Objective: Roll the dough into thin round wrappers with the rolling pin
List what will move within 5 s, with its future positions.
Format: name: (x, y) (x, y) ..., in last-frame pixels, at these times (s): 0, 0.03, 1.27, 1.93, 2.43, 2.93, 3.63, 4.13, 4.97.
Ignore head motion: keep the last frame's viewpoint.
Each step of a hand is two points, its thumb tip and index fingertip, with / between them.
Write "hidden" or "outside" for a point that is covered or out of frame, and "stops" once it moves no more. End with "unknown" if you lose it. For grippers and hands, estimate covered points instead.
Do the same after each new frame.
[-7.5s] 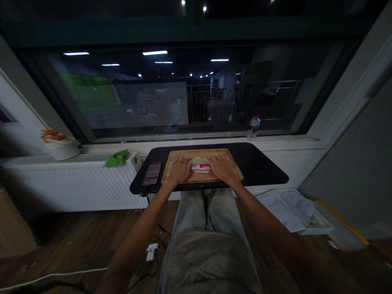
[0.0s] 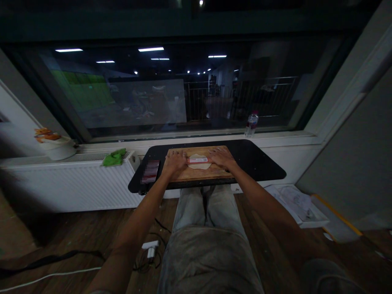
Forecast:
right hand: (208, 158)/(207, 153) (208, 158)/(207, 153) (209, 167)/(208, 165) (211, 158)/(210, 157) unknown

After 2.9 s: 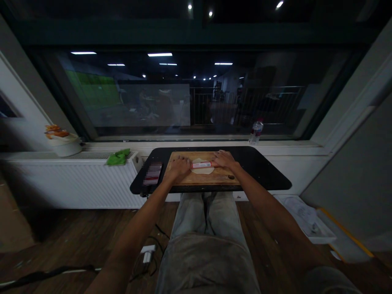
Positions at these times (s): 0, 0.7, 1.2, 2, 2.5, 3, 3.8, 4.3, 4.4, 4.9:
left hand: (189, 164)/(188, 163) (192, 170)/(192, 167) (196, 176)/(195, 169) (187, 161)/(187, 158) (188, 161)/(188, 159) (188, 161)/(190, 158) unknown

